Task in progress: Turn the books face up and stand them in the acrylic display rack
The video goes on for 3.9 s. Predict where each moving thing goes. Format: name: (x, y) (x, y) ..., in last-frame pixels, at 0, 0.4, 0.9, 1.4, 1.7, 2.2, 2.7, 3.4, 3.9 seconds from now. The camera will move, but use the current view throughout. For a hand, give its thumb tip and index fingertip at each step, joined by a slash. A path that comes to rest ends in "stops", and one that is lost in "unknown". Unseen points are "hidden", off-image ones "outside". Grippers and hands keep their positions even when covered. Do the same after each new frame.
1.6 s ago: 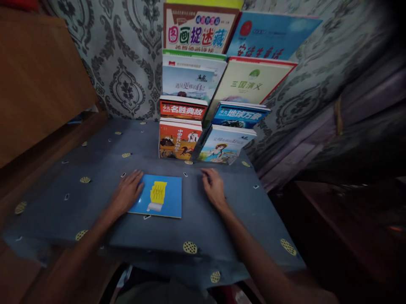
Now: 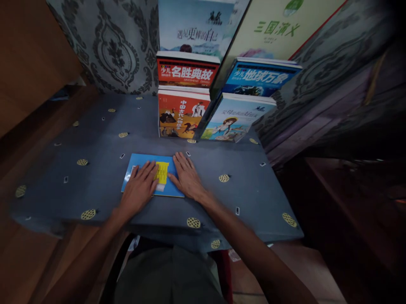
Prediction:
blue book with yellow heart cover: (155, 176) (155, 176) (155, 176) (167, 194) (177, 191) (173, 173) (182, 179) stops
left hand: (157, 179)/(160, 166) (150, 188)/(147, 167) (150, 195)/(151, 176) (156, 212)/(155, 204) (160, 196)/(153, 202) (151, 161)/(149, 176) (164, 166)/(164, 166) (169, 165)/(170, 159) (175, 166)/(178, 155)
right hand: (168, 173)/(170, 156) (166, 199)/(169, 171) (168, 200)/(167, 176) (184, 210)/(179, 195) (195, 190)/(193, 185) (198, 155)/(192, 152) (194, 155)/(195, 156) (177, 159)/(175, 151) (199, 157)/(189, 150)

